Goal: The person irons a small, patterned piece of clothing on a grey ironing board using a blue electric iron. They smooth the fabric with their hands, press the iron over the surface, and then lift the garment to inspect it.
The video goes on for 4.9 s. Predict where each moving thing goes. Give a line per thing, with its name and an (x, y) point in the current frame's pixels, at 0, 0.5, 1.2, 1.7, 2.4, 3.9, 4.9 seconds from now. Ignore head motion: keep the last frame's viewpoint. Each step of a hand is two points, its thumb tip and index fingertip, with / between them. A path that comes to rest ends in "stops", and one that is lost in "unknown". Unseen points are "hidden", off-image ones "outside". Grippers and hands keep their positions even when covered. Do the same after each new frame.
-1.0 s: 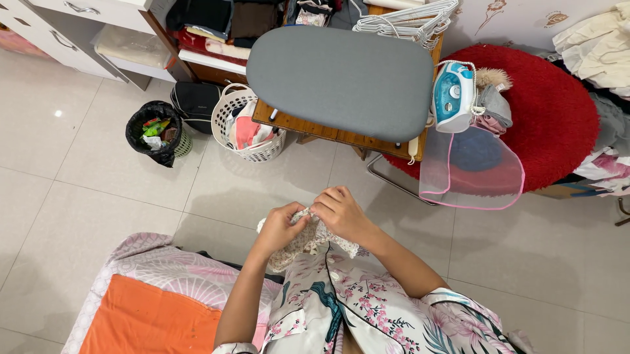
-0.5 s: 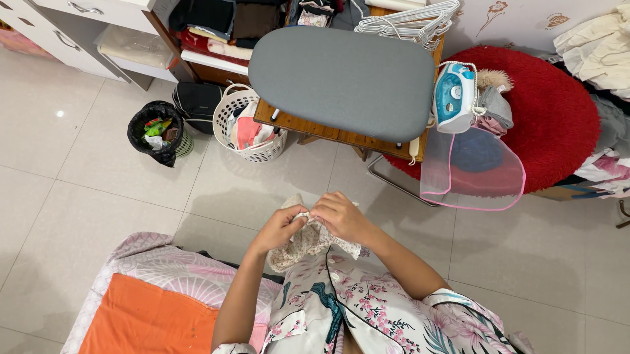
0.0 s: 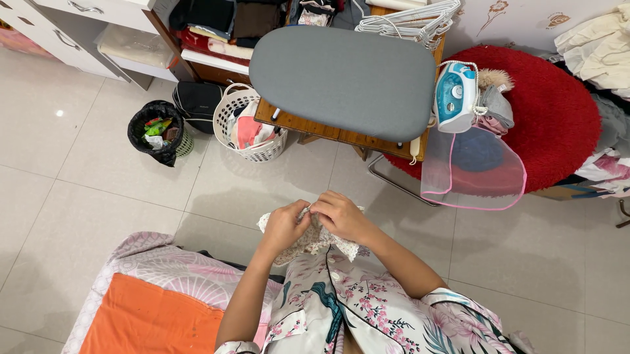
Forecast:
small cream floral garment: (310, 239) (312, 230) (312, 234) (308, 233) (310, 211) (527, 267) (617, 213)
left hand: (309, 215)/(309, 207) (309, 211)/(309, 203) (309, 214)/(309, 213) (300, 202)/(303, 209) (284, 190)/(282, 187) (541, 262)/(540, 254) outside
right hand: (318, 215)/(313, 210) (317, 212)/(318, 207) (317, 210)/(315, 205) (310, 210)/(309, 204) (331, 194)/(331, 187) (541, 299)/(557, 286) outside

